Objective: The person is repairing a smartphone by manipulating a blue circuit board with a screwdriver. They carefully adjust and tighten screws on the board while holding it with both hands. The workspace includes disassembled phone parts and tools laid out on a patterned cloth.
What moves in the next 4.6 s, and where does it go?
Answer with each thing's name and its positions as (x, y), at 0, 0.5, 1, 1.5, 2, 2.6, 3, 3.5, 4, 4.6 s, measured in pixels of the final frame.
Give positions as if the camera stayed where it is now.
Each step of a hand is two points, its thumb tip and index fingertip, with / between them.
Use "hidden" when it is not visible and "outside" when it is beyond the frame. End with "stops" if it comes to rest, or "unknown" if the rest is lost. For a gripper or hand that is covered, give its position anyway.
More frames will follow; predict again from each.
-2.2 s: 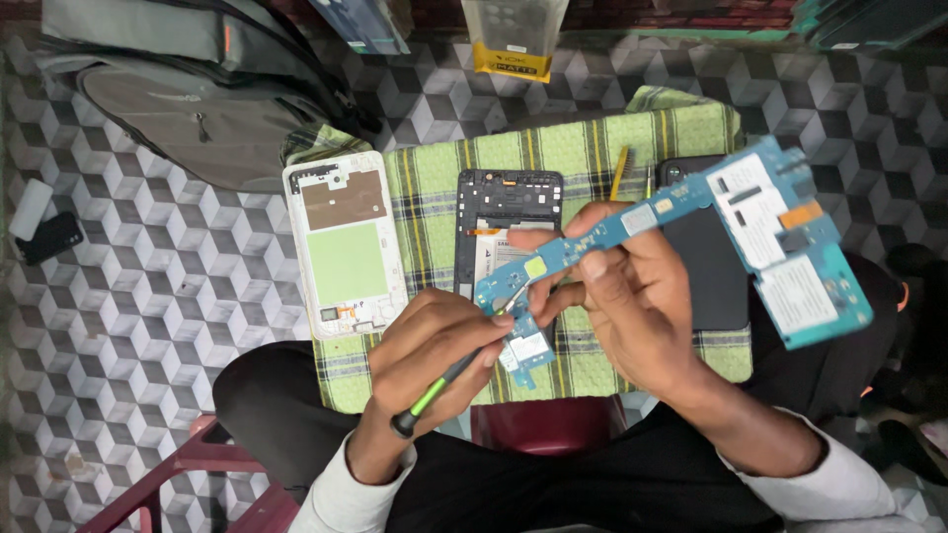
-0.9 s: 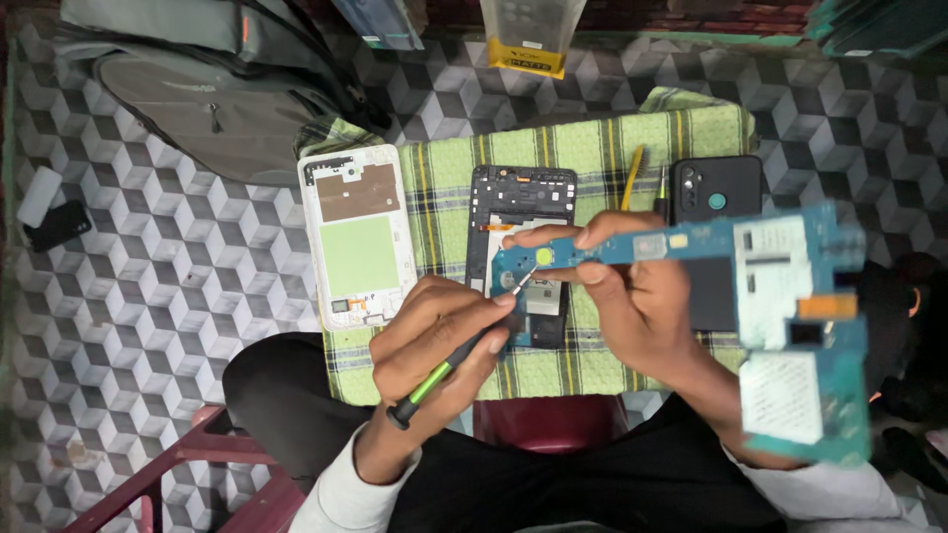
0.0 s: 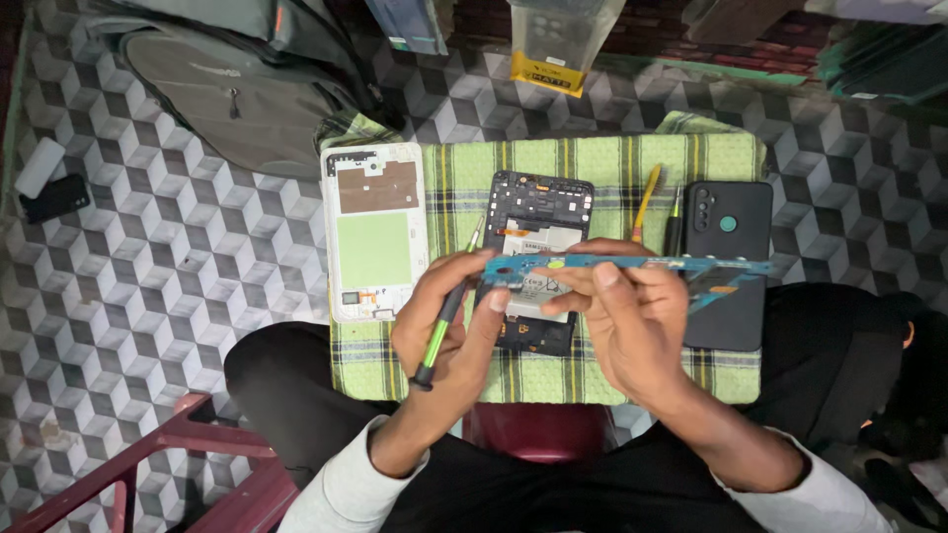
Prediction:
blue circuit board: (637, 264) (561, 259) (557, 324) (590, 346) (597, 352) (593, 356) (593, 355) (608, 347) (606, 352) (582, 314)
black and green screwdriver: (444, 318) (390, 283) (405, 275) (491, 355) (493, 354) (497, 354) (488, 352) (530, 323) (496, 352) (482, 347)
left hand: (498, 298)/(485, 259) (437, 251)/(438, 228) (458, 249)/(465, 229) (520, 333)/(513, 305) (521, 328)/(513, 309) (528, 324)/(521, 309) (523, 325)/(514, 303) (546, 326)/(553, 303) (530, 327)/(537, 308) (518, 324)/(528, 304)
right hand: (606, 271)/(582, 252) (545, 358)/(536, 351) (547, 307)/(513, 310) (567, 297)/(532, 256) (574, 297)/(535, 260) (572, 308)/(541, 261) (575, 314)/(553, 246) (590, 297)/(543, 259) (585, 298)/(551, 252) (574, 305)/(557, 244)

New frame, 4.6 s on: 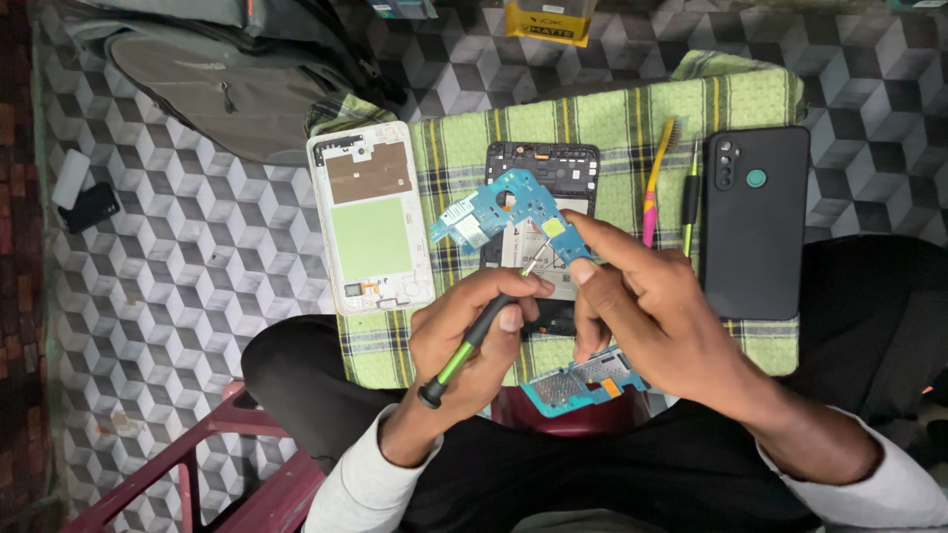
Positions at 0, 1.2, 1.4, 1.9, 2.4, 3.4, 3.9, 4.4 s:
blue circuit board: (590, 287) (586, 290) (586, 291) (586, 292) (591, 279) (586, 276) (583, 261) (592, 266)
black and green screwdriver: (480, 330) (474, 344) (474, 344) (474, 344) (454, 342) (424, 283) (430, 285) (414, 298)
left hand: (518, 303)/(528, 280) (511, 319)/(518, 296) (509, 317)/(518, 295) (509, 316)/(519, 295) (484, 297)/(499, 282) (470, 256)/(466, 240) (479, 257)/(475, 243) (437, 282)/(431, 243)
right hand: (580, 278)/(558, 212) (582, 279)/(552, 222) (580, 281)/(551, 224) (576, 281)/(546, 226) (585, 275)/(554, 225) (578, 251)/(550, 265) (569, 256)/(569, 282) (580, 251)/(547, 219)

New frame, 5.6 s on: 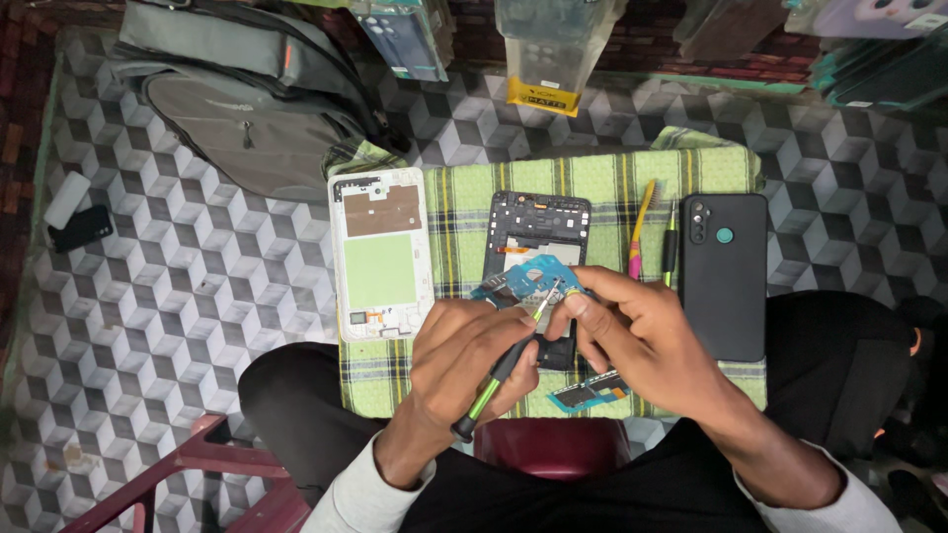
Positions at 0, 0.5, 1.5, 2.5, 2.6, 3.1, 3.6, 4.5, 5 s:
blue circuit board: (582, 306) (581, 307) (593, 299) (610, 315) (618, 310) (575, 309) (565, 306) (563, 317) (563, 317)
black and green screwdriver: (504, 370) (503, 377) (472, 369) (471, 365) (481, 375) (417, 311) (426, 304) (417, 288) (461, 284)
left hand: (529, 338)/(524, 322) (534, 343)/(529, 332) (501, 331)/(497, 314) (498, 323)/(505, 303) (513, 337)/(524, 323) (440, 278)/(446, 252) (454, 273)/(456, 247) (446, 261)/(449, 240) (490, 264)/(498, 241)
right hand: (575, 307)/(553, 306) (573, 306)/(552, 306) (588, 294)/(555, 279) (606, 272)/(575, 266) (614, 258)/(581, 255) (577, 255)/(565, 249) (578, 255)/(576, 221) (653, 285)/(689, 236) (689, 289)/(792, 244)

